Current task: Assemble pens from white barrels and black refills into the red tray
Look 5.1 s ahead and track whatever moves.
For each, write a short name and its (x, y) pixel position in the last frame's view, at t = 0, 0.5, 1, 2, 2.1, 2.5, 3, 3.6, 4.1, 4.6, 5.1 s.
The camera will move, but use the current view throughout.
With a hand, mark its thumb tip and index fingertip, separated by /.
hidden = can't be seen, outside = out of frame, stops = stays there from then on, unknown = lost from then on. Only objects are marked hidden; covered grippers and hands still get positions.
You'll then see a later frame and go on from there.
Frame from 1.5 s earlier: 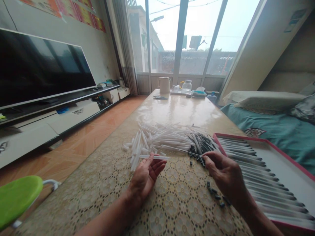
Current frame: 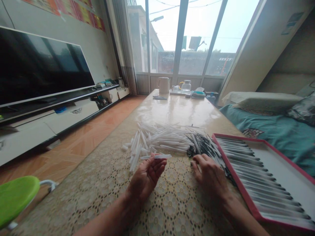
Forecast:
white pen barrel: (156, 157) (160, 161) (162, 162) (163, 163) (163, 163) (164, 163) (164, 163) (164, 162) (164, 163) (166, 167) (178, 159)
left hand: (154, 156)/(158, 156) (163, 159)/(164, 160) (165, 160)/(167, 162) (166, 160)/(168, 162) (167, 160)/(168, 162) (167, 161)/(168, 163) (167, 161)/(168, 163) (167, 161)/(168, 162) (167, 161)/(169, 163) (175, 170)/(176, 171) (155, 163)/(161, 156)
right hand: (195, 161)/(194, 165) (185, 167)/(186, 167) (181, 170)/(182, 169) (181, 170)/(182, 170) (181, 169)/(182, 173) (180, 170)/(181, 171) (182, 169)/(182, 175) (183, 168)/(182, 176) (182, 169)/(182, 173) (180, 173)/(177, 170) (187, 168)/(186, 172)

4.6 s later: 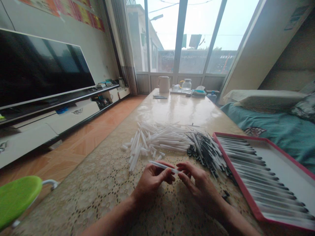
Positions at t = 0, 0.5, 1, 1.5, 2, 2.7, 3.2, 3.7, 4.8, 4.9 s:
white pen barrel: (165, 167) (177, 158) (181, 159) (176, 166) (175, 166) (175, 171) (197, 151) (250, 157) hidden hidden
translucent pen cap: hidden hidden (151, 154) (160, 160) (161, 161) (165, 167) (186, 143) hidden hidden hidden
left hand: (174, 170)/(176, 170) (155, 162)/(160, 156) (156, 155)/(157, 149) (161, 158)/(159, 159) (163, 159)/(161, 161) (168, 167)/(168, 168) (164, 158)/(163, 153) (163, 157)/(162, 154) (163, 160)/(162, 160) (167, 162)/(167, 160)
right hand: (179, 173)/(176, 170) (187, 167)/(186, 172) (190, 171)/(187, 170) (190, 174)/(189, 177) (189, 174)/(188, 177) (182, 176)/(186, 185) (205, 158)/(201, 160) (254, 158)/(250, 157) (185, 150)/(183, 152) (184, 153)/(183, 154)

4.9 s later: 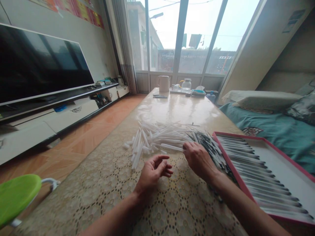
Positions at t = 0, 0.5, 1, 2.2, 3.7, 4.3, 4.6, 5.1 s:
white pen barrel: (173, 147) (164, 158) (161, 156) (153, 155) (160, 157) (163, 159) (164, 160) (165, 161)
black pen end plug: hidden hidden hidden hidden (190, 155) (182, 162) (182, 163) (183, 165)
left hand: (169, 160)/(169, 158) (165, 157)/(168, 157) (161, 156)/(164, 155) (154, 153)/(156, 155) (163, 157)/(165, 156) (167, 158)/(168, 160) (168, 159)/(170, 159) (169, 160)/(171, 160)
right hand: (185, 152)/(184, 153) (206, 155)/(208, 157) (209, 159)/(212, 161) (195, 165)/(196, 169) (192, 159)/(191, 159) (183, 166)/(183, 164) (183, 164)/(183, 168) (183, 165)/(185, 177)

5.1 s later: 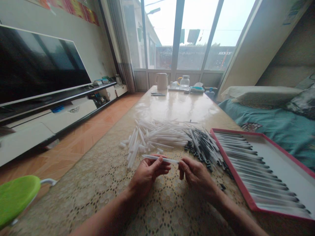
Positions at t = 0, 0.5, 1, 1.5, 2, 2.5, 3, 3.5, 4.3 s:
white pen barrel: (160, 159) (161, 159) (161, 159) (161, 159) (161, 160) (174, 152) (173, 154) (174, 160) (172, 167)
translucent pen cap: hidden hidden hidden hidden hidden hidden (152, 151) (157, 154) (162, 163)
left hand: (164, 158)/(167, 159) (164, 158)/(167, 159) (164, 157)/(167, 159) (165, 159)/(167, 159) (165, 159)/(168, 160) (158, 159)/(161, 153) (157, 155)/(157, 147) (157, 153)/(155, 154) (166, 162)/(164, 163)
right hand: (179, 163)/(181, 175) (181, 160)/(180, 173) (178, 164)/(179, 167) (180, 162)/(181, 173) (180, 163)/(182, 176) (183, 161)/(181, 163) (184, 165)/(182, 165) (187, 169)/(185, 168) (178, 170)/(182, 178)

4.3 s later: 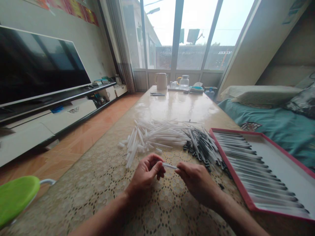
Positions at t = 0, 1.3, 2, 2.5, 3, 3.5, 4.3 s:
white pen barrel: (170, 167) (243, 155) hidden hidden hidden hidden hidden
white pen barrel: hidden hidden hidden (176, 146) (157, 158) (155, 156) (146, 153)
left hand: (164, 162)/(163, 163) (157, 153)/(155, 149) (157, 154)/(156, 152) (166, 161)/(167, 157) (157, 156)/(158, 156) (156, 155)/(156, 155) (147, 151)/(148, 153)
right hand: (177, 170)/(180, 178) (247, 157)/(242, 156) (194, 144)/(196, 144) (185, 152)/(185, 154) (198, 151)/(198, 150) (200, 151)/(203, 154) (188, 154)/(187, 158)

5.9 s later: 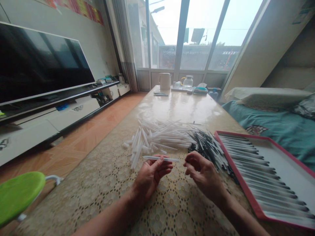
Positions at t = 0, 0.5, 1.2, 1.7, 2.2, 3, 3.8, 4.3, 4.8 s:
white pen barrel: (161, 159) (163, 159) (163, 159) (163, 160) (163, 160) (164, 160) (165, 161) (176, 153) (177, 153)
black pen end plug: (186, 161) (183, 163) (182, 162) (182, 163) (182, 164) (183, 164) (182, 166) hidden hidden
left hand: (165, 158)/(167, 158) (166, 158)/(168, 158) (167, 158)/(168, 159) (168, 158)/(168, 159) (168, 159)/(169, 160) (169, 159)/(170, 160) (171, 161)/(172, 162) (160, 160)/(166, 151) (160, 164)/(166, 156)
right hand: (188, 162)/(185, 162) (183, 166)/(184, 165) (182, 166)/(182, 165) (181, 165)/(180, 168) (182, 164)/(183, 174) (182, 164)/(183, 174) (181, 166)/(182, 174) (185, 162)/(184, 168) (186, 162)/(184, 167)

